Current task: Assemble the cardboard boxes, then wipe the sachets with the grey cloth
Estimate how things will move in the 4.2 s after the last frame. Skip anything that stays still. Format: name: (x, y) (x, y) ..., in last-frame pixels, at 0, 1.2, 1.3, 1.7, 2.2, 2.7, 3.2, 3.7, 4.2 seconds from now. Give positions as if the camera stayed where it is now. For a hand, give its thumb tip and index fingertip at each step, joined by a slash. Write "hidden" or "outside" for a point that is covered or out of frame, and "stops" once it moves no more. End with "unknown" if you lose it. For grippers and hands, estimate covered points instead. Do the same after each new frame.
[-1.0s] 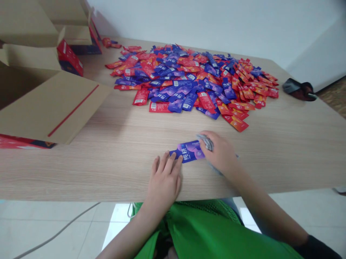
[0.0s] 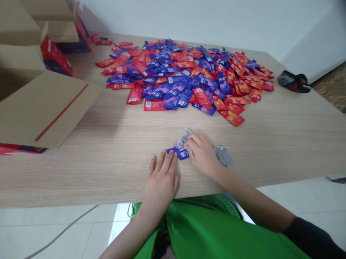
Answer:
grey cloth: (204, 147) (202, 148) (207, 147) (209, 146) (194, 132) (203, 132) (221, 136) (210, 160) (214, 150)
purple sachet: (182, 150) (187, 140) (182, 142) (182, 140) (182, 144) (185, 144) (188, 138) (186, 136) (177, 144)
left hand: (174, 171)/(177, 154) (171, 171)/(177, 153) (170, 171)/(177, 154) (172, 164)/(178, 154) (181, 160)/(181, 146) (181, 160)/(182, 145) (180, 154)/(183, 141) (176, 154)/(169, 144) (185, 152)/(173, 137)
right hand: (188, 148)/(183, 148) (184, 151)/(180, 152) (190, 148)/(186, 149) (193, 144)/(188, 145) (183, 135)/(175, 134) (193, 136)/(182, 129) (208, 126)/(199, 122) (196, 155)/(187, 157) (199, 144)/(189, 141)

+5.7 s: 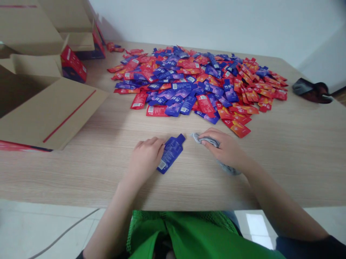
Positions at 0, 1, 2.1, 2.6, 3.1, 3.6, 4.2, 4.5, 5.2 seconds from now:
grey cloth: (217, 153) (209, 143) (192, 148) (199, 135) (199, 146) (191, 150) (191, 135) (198, 142) (200, 143)
purple sachet: (170, 153) (195, 162) (192, 144) (187, 146) (188, 151) (201, 147) (187, 151) stops
left hand: (165, 149)/(166, 146) (183, 164)/(187, 152) (182, 171)/(178, 155) (183, 173)/(182, 157) (184, 170)/(182, 154) (184, 170)/(183, 157) (183, 169)/(182, 154) stops
right hand: (203, 142)/(198, 140) (201, 130)/(196, 128) (173, 150)/(170, 143) (195, 131)/(188, 125) (186, 149)/(181, 143) (181, 153)/(174, 144) (191, 144)/(184, 131) (193, 144)/(187, 134) (195, 143)/(189, 132)

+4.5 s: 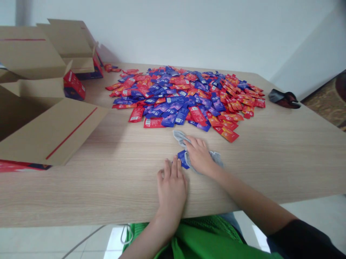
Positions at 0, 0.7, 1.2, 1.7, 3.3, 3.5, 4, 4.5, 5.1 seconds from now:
grey cloth: (195, 150) (196, 151) (186, 152) (212, 153) (204, 153) (204, 153) (204, 153) (204, 153) (213, 146)
purple sachet: (185, 158) (185, 157) (197, 149) (191, 153) (167, 76) (170, 74) hidden hidden hidden
red and orange sachet: hidden hidden hidden hidden hidden hidden (183, 74) (180, 128) (184, 154)
left hand: (180, 176)/(180, 161) (180, 175)/(180, 160) (181, 174)/(181, 162) (183, 162)/(180, 156) (162, 75)/(157, 72) (164, 75)/(161, 70) (180, 77)/(178, 78) (168, 132)/(168, 135) (168, 171)/(175, 158)
right hand: (189, 151)/(183, 142) (191, 150)/(185, 140) (179, 152)/(173, 143) (210, 145)/(205, 138) (177, 82)/(174, 78) (183, 90)/(179, 83) (187, 80)/(185, 80) (184, 134)/(185, 130) (207, 156)/(205, 143)

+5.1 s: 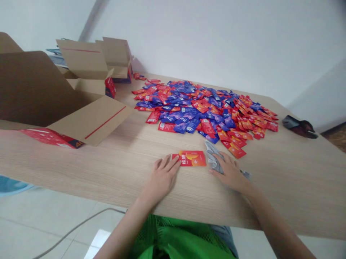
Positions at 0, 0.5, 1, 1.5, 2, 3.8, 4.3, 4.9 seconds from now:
grey cloth: (218, 160) (217, 154) (201, 151) (209, 167) (214, 163) (202, 168) (201, 162) (203, 150)
red and orange sachet: (191, 158) (192, 158) (187, 159) (188, 158) (191, 156) (203, 150) stops
left hand: (174, 172)/(181, 161) (182, 176)/(184, 164) (181, 176)/(185, 163) (181, 175)/(185, 164) (184, 170)/(185, 160) (185, 159)/(190, 153) (178, 152)/(179, 148) (223, 174)/(228, 155)
right hand: (212, 166)/(212, 154) (219, 146)/(215, 142) (197, 156)/(194, 148) (200, 154)/(199, 148) (225, 159)/(218, 152) (232, 162)/(225, 163) (245, 160)/(244, 159) (219, 156)/(208, 151)

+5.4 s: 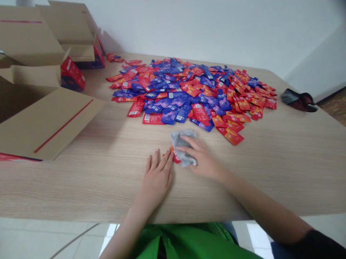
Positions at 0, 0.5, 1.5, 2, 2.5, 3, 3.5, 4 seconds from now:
grey cloth: (184, 147) (183, 145) (205, 147) (213, 139) (207, 143) (200, 148) (212, 151) (199, 148)
red and orange sachet: (176, 154) (175, 153) (181, 151) (183, 150) (184, 149) (177, 149) (179, 152) (179, 148)
left hand: (168, 170)/(173, 154) (172, 170)/(174, 154) (173, 170)/(174, 155) (174, 169)/(173, 155) (176, 171)/(174, 155) stops
right hand: (191, 160)/(181, 145) (182, 161)/(177, 140) (211, 138)/(206, 133) (217, 138)/(217, 138) unknown

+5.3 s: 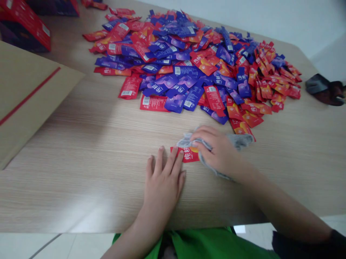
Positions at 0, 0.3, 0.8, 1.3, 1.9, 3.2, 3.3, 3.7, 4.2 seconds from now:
grey cloth: (217, 151) (231, 149) (232, 160) (242, 162) (235, 157) (241, 178) (245, 181) (242, 167) (247, 174)
red and orange sachet: (189, 153) (190, 151) (192, 151) (192, 149) (189, 150) (184, 147) (189, 151) (188, 152) (192, 149)
left hand: (182, 171)/(182, 154) (182, 171)/(183, 154) (186, 178)/(191, 160) (185, 176)/(191, 160) (184, 174)/(190, 159) (183, 163)/(177, 146) (182, 164)/(181, 146) (182, 167)/(185, 149) (175, 159)/(179, 153)
right hand: (196, 142)/(190, 144) (201, 147)/(194, 150) (212, 144)/(205, 145) (215, 148)/(211, 150) (203, 152)/(193, 152) (206, 175)/(192, 180) (212, 161)/(202, 161) (207, 149)/(200, 150) (217, 144)/(210, 143)

